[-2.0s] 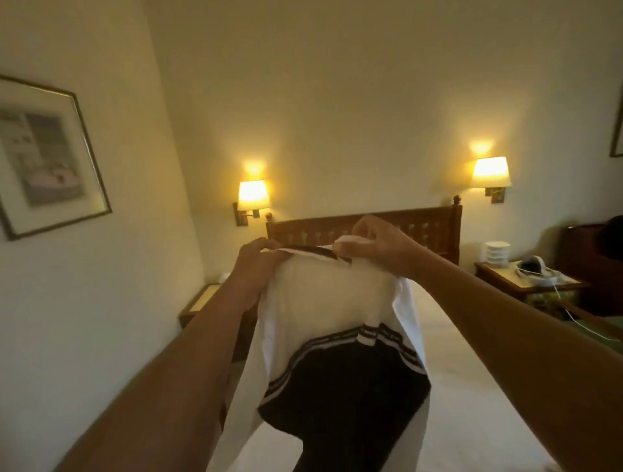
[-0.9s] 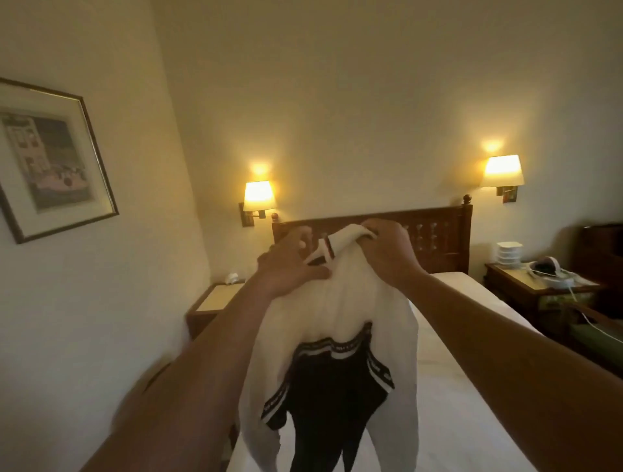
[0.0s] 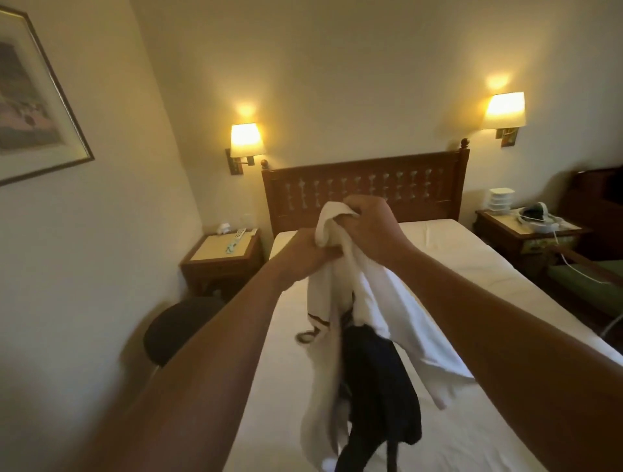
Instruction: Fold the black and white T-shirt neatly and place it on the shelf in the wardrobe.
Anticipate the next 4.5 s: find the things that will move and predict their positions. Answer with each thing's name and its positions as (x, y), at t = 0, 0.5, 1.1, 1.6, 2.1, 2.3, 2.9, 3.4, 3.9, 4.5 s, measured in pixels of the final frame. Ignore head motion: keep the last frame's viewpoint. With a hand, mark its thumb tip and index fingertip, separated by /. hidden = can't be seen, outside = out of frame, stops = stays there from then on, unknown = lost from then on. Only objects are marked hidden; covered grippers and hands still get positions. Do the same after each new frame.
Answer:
black and white long-sleeved T-shirt: (365, 336) (329, 322) (325, 303) (375, 332) (428, 338) (402, 338) outside outside outside outside
left hand: (344, 248)/(341, 234) (326, 207)/(325, 211) (296, 183)/(299, 186) (348, 279)/(341, 257) (376, 256)/(384, 270) (378, 252)/(380, 268) (175, 380)/(176, 395) (129, 396)/(138, 393) outside (205, 429)/(198, 453)
right hand: (333, 217)/(340, 224) (365, 211)/(347, 218) (341, 266)/(345, 273) (354, 246)/(366, 254) (423, 276)/(423, 276) (433, 294)/(436, 295) (479, 375)/(473, 358) (534, 412)/(522, 428) (412, 440)/(423, 464) (468, 413)/(472, 424)

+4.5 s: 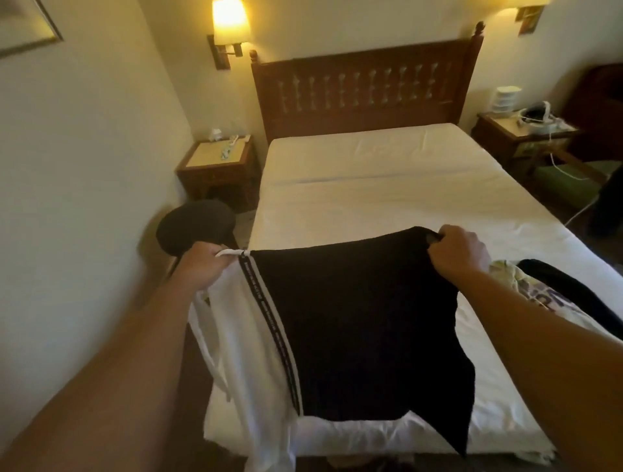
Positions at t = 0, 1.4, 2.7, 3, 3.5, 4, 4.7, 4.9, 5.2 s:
black and white long-sleeved T-shirt: (326, 336) (343, 288) (348, 298) (347, 298) (347, 296) (340, 295) (329, 299) stops
left hand: (234, 254)/(231, 267) (303, 244)/(298, 244) (364, 327)/(356, 315) (377, 361)/(375, 352) (364, 348)/(363, 346) (281, 371)/(278, 376) (272, 383)/(271, 392) (282, 364)/(277, 379) (256, 362)/(261, 368)
right hand: (438, 240)/(440, 248) (394, 243)/(393, 243) (429, 326)/(432, 329) (438, 340)/(440, 346) (422, 343)/(425, 338) (324, 364)/(327, 371) (306, 374)/(311, 380) (304, 374)/(307, 378) (308, 369)/(307, 370)

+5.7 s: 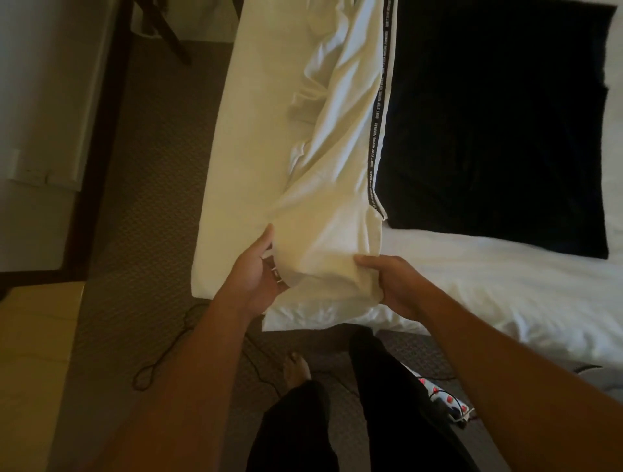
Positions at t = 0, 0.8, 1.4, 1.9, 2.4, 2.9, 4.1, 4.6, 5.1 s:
black and white long-sleeved T-shirt: (443, 122) (432, 183) (425, 173) (434, 115) (413, 105) (389, 91) (412, 61) (406, 69) (395, 79)
left hand: (274, 230)/(290, 232) (303, 298)/(311, 293) (293, 259)/(285, 265) (279, 213)/(273, 222) (308, 142)/(299, 160) (250, 135)/(255, 147) (284, 82)/(282, 97) (268, 98)/(268, 94) (253, 108)/(252, 126)
right hand: (353, 260)/(349, 263) (353, 353)/(345, 335) (370, 268)/(376, 265) (371, 201)/(374, 210) (313, 81)/(297, 73) (265, 21)/(269, 21) outside (320, 27)/(321, 29) (299, 6)/outside

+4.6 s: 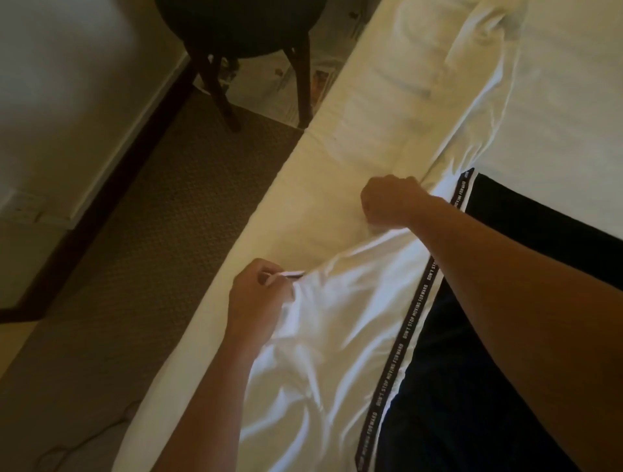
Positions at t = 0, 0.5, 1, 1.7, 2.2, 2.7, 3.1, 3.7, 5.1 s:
black and white long-sleeved T-shirt: (462, 321) (445, 327) (420, 333) (464, 371) (474, 407) (489, 408) (488, 375) (526, 383) (508, 297)
left hand: (284, 283)/(285, 282) (264, 282)/(255, 303) (247, 285)/(244, 285) (252, 414)/(227, 450) (231, 443)/(224, 469) outside/(346, 468) outside/(353, 466) outside/(376, 469) (440, 289)/(429, 275)
right hand: (373, 206)/(374, 205) (356, 180)/(343, 159) (319, 180)/(317, 154) (340, 441)/(349, 419) outside outside outside outside outside

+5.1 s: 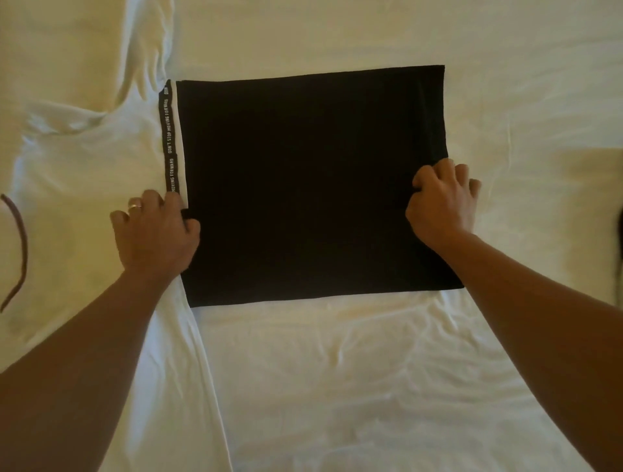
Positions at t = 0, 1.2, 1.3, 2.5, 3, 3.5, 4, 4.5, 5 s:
black and white long-sleeved T-shirt: (243, 190) (229, 208) (221, 210) (147, 221) (154, 209) (130, 210) (170, 197) (199, 192) (176, 208)
left hand: (183, 218)/(168, 211) (142, 327)/(103, 321) (137, 336)/(98, 335) outside (29, 303)/(21, 299) (2, 315)/(22, 310) (95, 272)/(70, 240) (83, 204)/(60, 185) (56, 201)/(57, 199)
right hand: (422, 196)/(420, 185) (229, 295)/(226, 252) (218, 294)/(212, 250) (200, 278)/(215, 256) (75, 217)/(75, 208) (67, 195)/(70, 199) (104, 179)/(120, 168) (123, 149)/(135, 157) (248, 81)/(249, 73)

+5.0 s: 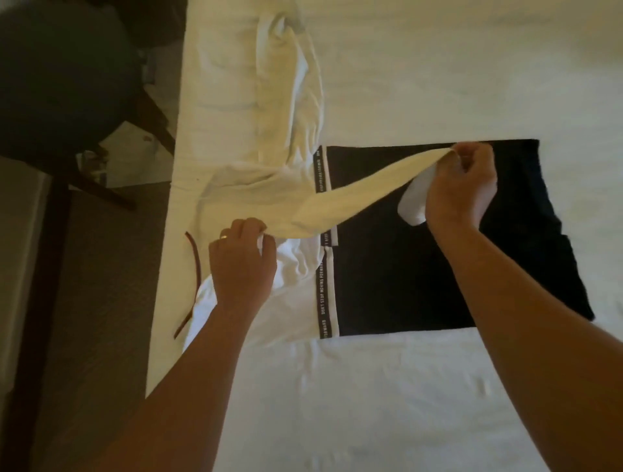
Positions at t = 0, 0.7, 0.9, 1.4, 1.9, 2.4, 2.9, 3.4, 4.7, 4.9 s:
black and white long-sleeved T-shirt: (375, 243) (381, 243) (378, 239) (383, 238) (382, 238) (386, 234) (376, 235) stops
left hand: (263, 236)/(260, 235) (339, 305)/(349, 271) (337, 316)/(345, 280) (361, 321)/(359, 295) (383, 326)/(370, 302) (388, 312)/(366, 274) (363, 299)/(352, 279) (259, 296)/(249, 299) (303, 352)/(303, 310) (298, 334)/(302, 303)
right hand: (455, 151)/(453, 145) (539, 259)/(537, 257) (524, 256)/(520, 258) (549, 278)/(547, 282) (559, 267)/(557, 285) (532, 256)/(538, 243) (469, 265)/(475, 239) (322, 240)/(311, 241) (467, 330)/(465, 286) (515, 322)/(502, 282)

